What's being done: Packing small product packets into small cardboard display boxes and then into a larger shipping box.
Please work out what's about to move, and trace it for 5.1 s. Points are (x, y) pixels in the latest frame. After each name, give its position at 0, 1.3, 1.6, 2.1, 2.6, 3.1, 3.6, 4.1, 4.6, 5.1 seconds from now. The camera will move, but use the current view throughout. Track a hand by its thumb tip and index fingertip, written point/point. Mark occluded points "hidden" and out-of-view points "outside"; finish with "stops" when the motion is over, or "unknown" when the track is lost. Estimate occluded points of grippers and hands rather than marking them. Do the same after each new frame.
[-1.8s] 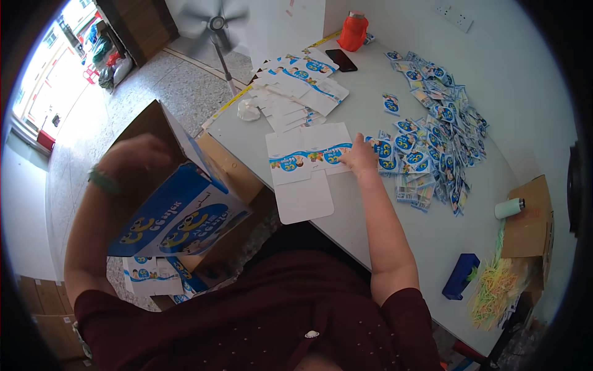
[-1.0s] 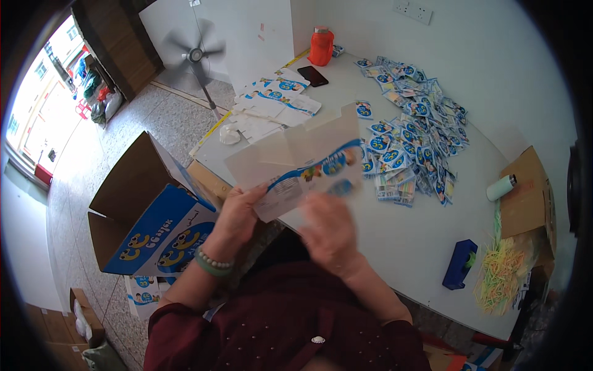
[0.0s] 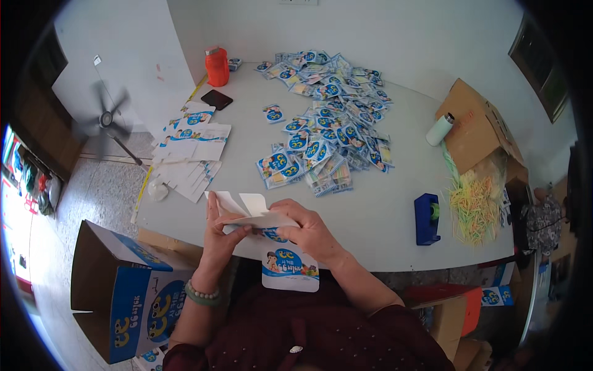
small white and blue cardboard display box: (269, 232) (228, 229) (227, 233) (237, 235) (245, 234) (241, 241) (253, 249) (211, 223) (195, 191) (199, 191)
stack of blue and white packets: hidden hidden hidden hidden hidden hidden hidden hidden (281, 169) (316, 202)
left hand: (247, 230)/(244, 221) (226, 252)/(222, 244) (224, 245)/(211, 228) (218, 248)/(211, 227) (222, 227)/(214, 208) (225, 226)/(225, 213) (231, 233)/(229, 225) (245, 275)/(246, 264) (216, 236)/(215, 226) (271, 238)/(267, 231)
right hand: (277, 235)/(267, 217) (257, 246)/(253, 222) (256, 254)/(259, 236) (258, 221)/(254, 201) (260, 221)/(256, 198) (254, 234)/(243, 209) (280, 223)/(282, 206) (265, 234)/(257, 196) (275, 172)/(278, 155) (322, 197)/(328, 193)

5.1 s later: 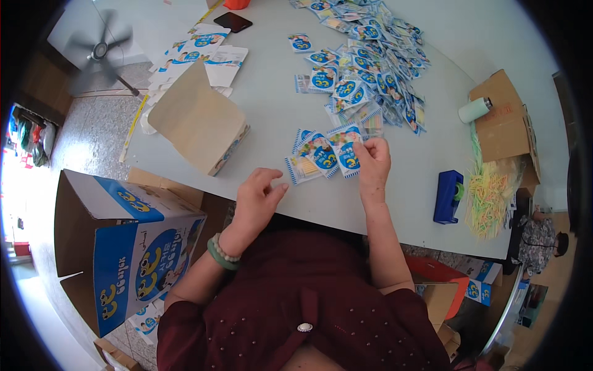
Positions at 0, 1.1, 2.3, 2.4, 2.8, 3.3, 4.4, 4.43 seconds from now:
stack of blue and white packets: (341, 151) (281, 197) (287, 183) (286, 183) (286, 181) (289, 181) (283, 178) (281, 177)
left hand: (285, 186)/(281, 177) (284, 183)/(284, 181) (288, 168)/(290, 166) (287, 169)/(289, 166) (288, 167)/(291, 164) (293, 171)/(293, 164) (289, 170)/(290, 164) (287, 168)/(287, 162)
right hand: (349, 147)/(356, 143) (328, 141)/(332, 136) (358, 109)/(351, 93) (360, 122)/(355, 105) (342, 182)/(353, 166) (348, 174)/(354, 162) (326, 157)/(327, 140) (338, 143)/(342, 125)

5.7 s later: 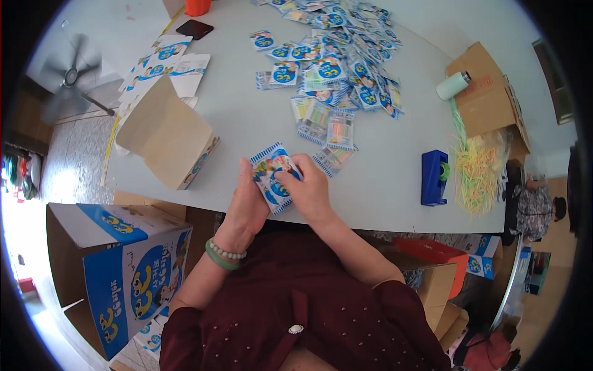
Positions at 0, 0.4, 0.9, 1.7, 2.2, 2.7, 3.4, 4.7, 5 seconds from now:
stack of blue and white packets: (276, 177) (272, 183) (271, 185) (263, 179) (262, 181) (262, 182) (253, 177) hidden (254, 178)
left hand: (267, 162)/(279, 158) (266, 171)/(267, 171) (273, 174)/(275, 170) (269, 171)/(274, 163) (263, 172)/(268, 163) (263, 174)/(268, 164) (254, 171)/(260, 161) unknown
right hand: (282, 174)/(287, 162) (344, 126)/(355, 122) (325, 130)/(319, 128) (277, 180)/(284, 167) (336, 144)/(343, 139) (311, 131)/(327, 117) (313, 129)/(325, 120) (341, 147)/(345, 127) (335, 178)/(328, 165)

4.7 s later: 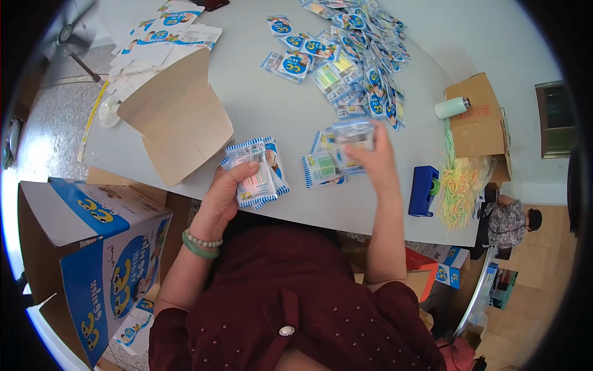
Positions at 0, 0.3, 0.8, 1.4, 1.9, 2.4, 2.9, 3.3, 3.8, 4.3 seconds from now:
small white and blue cardboard display box: (179, 119) (179, 119) (179, 119) (179, 119) (165, 128) (162, 133) stops
stack of blue and white packets: hidden (256, 170) (279, 170) (224, 177) (187, 138) (182, 146) (171, 146) (175, 154) stops
stack of blue and white packets: hidden hidden hidden hidden (330, 164) (330, 164) (330, 164) (330, 164) (330, 188) (282, 151)
right hand: (346, 150)/(353, 131) (333, 179)/(330, 165) (301, 171)/(304, 147) (266, 145)/(259, 111) (213, 172)/(203, 164) (210, 174)/(198, 169) (313, 94)/(327, 73) (321, 131)/(319, 115) (327, 190)/(332, 171) (327, 115)/(339, 114)

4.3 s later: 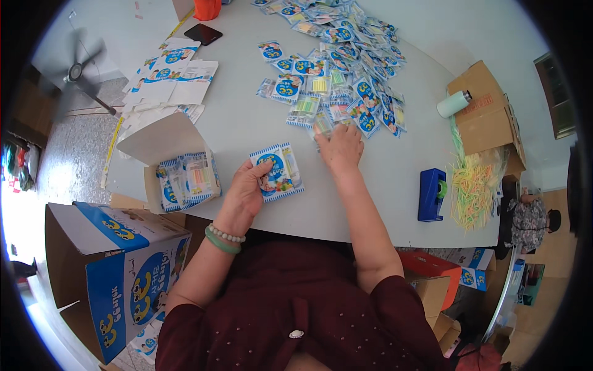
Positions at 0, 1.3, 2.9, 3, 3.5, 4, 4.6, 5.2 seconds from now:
stack of blue and white packets: (277, 173) (254, 152) (247, 139) (253, 133) (251, 134) (249, 130) (243, 130) (248, 130)
left hand: (271, 160)/(274, 156) (254, 146)/(255, 138) (246, 131)/(246, 127) (248, 127)/(250, 123) (259, 133)/(258, 130) (260, 132)/(256, 130) (254, 130)/(258, 126) (259, 130)/(261, 126)
right hand: (324, 132)/(336, 129) (294, 139)/(297, 134) (272, 110)/(271, 99) (269, 114)/(268, 103) (311, 53)/(306, 46) (278, 56)/(286, 48) (263, 136)/(269, 119) (296, 82)/(294, 76)

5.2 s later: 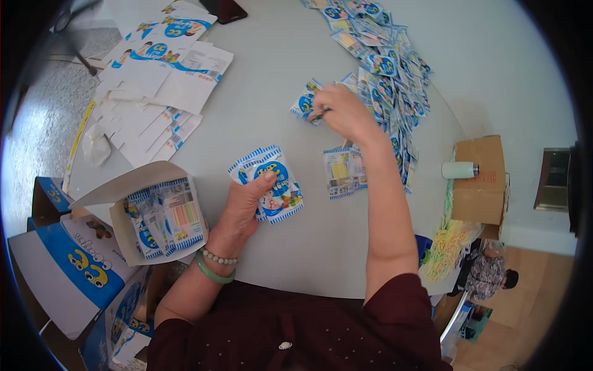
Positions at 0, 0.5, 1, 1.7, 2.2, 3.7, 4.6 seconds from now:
stack of blue and white packets: (268, 185) (269, 181) (275, 204) (257, 221) (261, 223) stops
left hand: (274, 175)/(275, 163) (268, 173)/(275, 162) (279, 201)/(283, 188) (254, 219)/(259, 204) (262, 220)/(267, 205) stops
right hand: (325, 111)/(325, 103) (328, 133)/(336, 125) (298, 201)/(306, 187) (322, 238)/(336, 218) (352, 221)/(356, 213) (317, 184)/(327, 170) (322, 232)/(323, 222)

